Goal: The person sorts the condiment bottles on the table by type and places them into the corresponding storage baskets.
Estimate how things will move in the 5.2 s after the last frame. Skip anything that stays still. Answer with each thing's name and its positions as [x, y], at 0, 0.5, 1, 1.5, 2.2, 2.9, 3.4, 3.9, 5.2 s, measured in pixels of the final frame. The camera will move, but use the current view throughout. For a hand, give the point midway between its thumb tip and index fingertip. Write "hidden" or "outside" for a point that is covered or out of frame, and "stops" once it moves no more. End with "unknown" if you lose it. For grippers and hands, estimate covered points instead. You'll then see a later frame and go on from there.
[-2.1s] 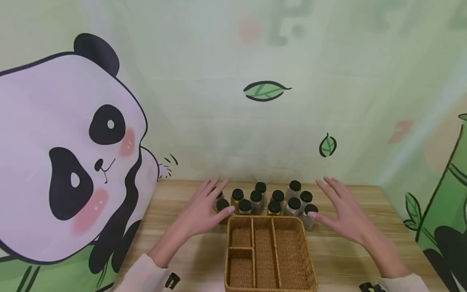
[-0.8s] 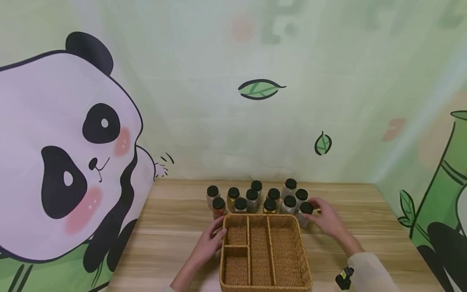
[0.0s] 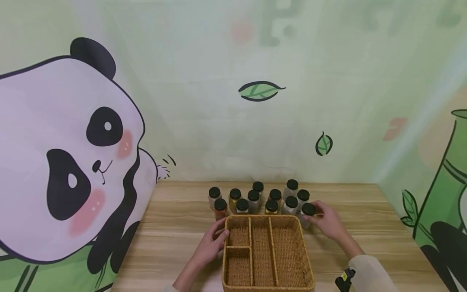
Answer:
black-capped jar of white seasoning: [306, 216] [314, 211] [289, 222] [283, 226] stops
black-capped jar of white seasoning: [290, 206] [290, 206] [290, 206] [290, 206] [290, 206] [290, 206] [289, 206] [295, 203] [295, 231]
right hand: [297, 206] [306, 199] [285, 208] [276, 215] [277, 216] [286, 195] [281, 197] [287, 192] [287, 215]

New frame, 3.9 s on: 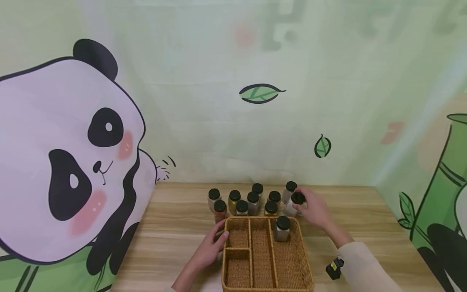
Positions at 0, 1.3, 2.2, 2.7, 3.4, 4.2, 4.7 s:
black-capped jar of white seasoning: [295, 204] [294, 233] [286, 243] stops
right hand: [286, 194] [286, 216] [277, 230] [280, 226] [297, 189] [292, 195] [298, 191]

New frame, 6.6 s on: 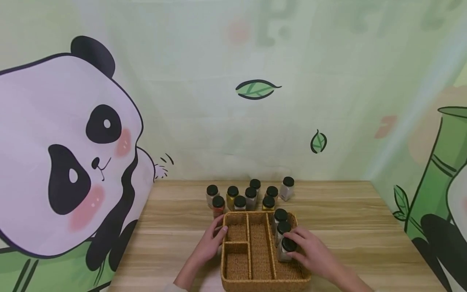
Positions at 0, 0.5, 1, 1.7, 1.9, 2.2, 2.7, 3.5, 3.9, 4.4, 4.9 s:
black-capped jar of white seasoning: [287, 188] [287, 188] [287, 188] [287, 188] [287, 188] [287, 188] [286, 190] [291, 198] [294, 199] [299, 196] [302, 199]
right hand: [278, 236] [278, 237] [280, 233] [290, 192] [289, 184] [283, 177] [278, 178] [284, 187] [287, 190] [292, 184] [296, 186]

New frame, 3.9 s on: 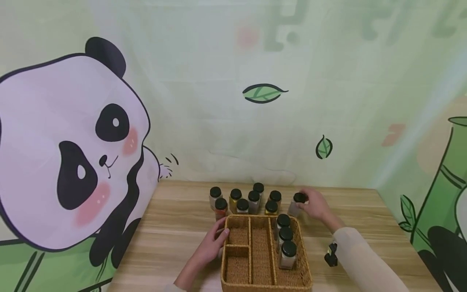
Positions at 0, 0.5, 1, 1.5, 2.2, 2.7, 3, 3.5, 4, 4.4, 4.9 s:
black-capped jar of white seasoning: [297, 204] [302, 201] [306, 204] [299, 224] [297, 260] [291, 270] stops
right hand: [290, 195] [296, 189] [300, 191] [291, 209] [288, 245] [282, 257] [281, 259] [281, 257] [283, 241] [278, 209] [267, 196]

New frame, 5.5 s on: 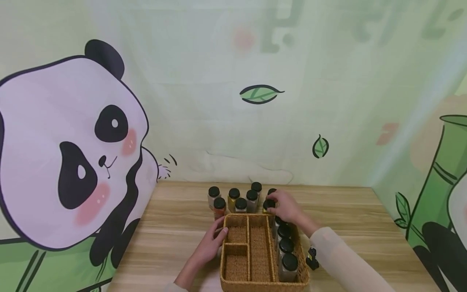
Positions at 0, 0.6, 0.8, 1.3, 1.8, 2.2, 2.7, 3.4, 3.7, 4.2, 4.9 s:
black-capped jar of yellow spice: [269, 208] [268, 206] [267, 204] [263, 194] [240, 212] [239, 222] [239, 226] stops
black-capped jar of orange-red spice: [272, 191] [272, 191] [272, 191] [272, 191] [272, 191] [272, 191] [272, 191] [272, 191] [272, 191] [269, 203] [269, 203]
right hand: [262, 199] [261, 199] [261, 195] [258, 183] [236, 198] [234, 206] [234, 211] [264, 186] [266, 189] [265, 190] [266, 194]

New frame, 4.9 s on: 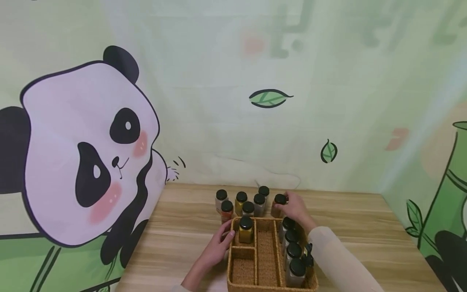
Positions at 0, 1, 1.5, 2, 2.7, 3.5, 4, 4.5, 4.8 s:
black-capped jar of orange-red spice: [278, 206] [275, 197] [258, 226] [246, 251] [243, 259] stops
right hand: [273, 198] [269, 189] [254, 212] [241, 237] [239, 246] [239, 243] [266, 215] [290, 208] [295, 213]

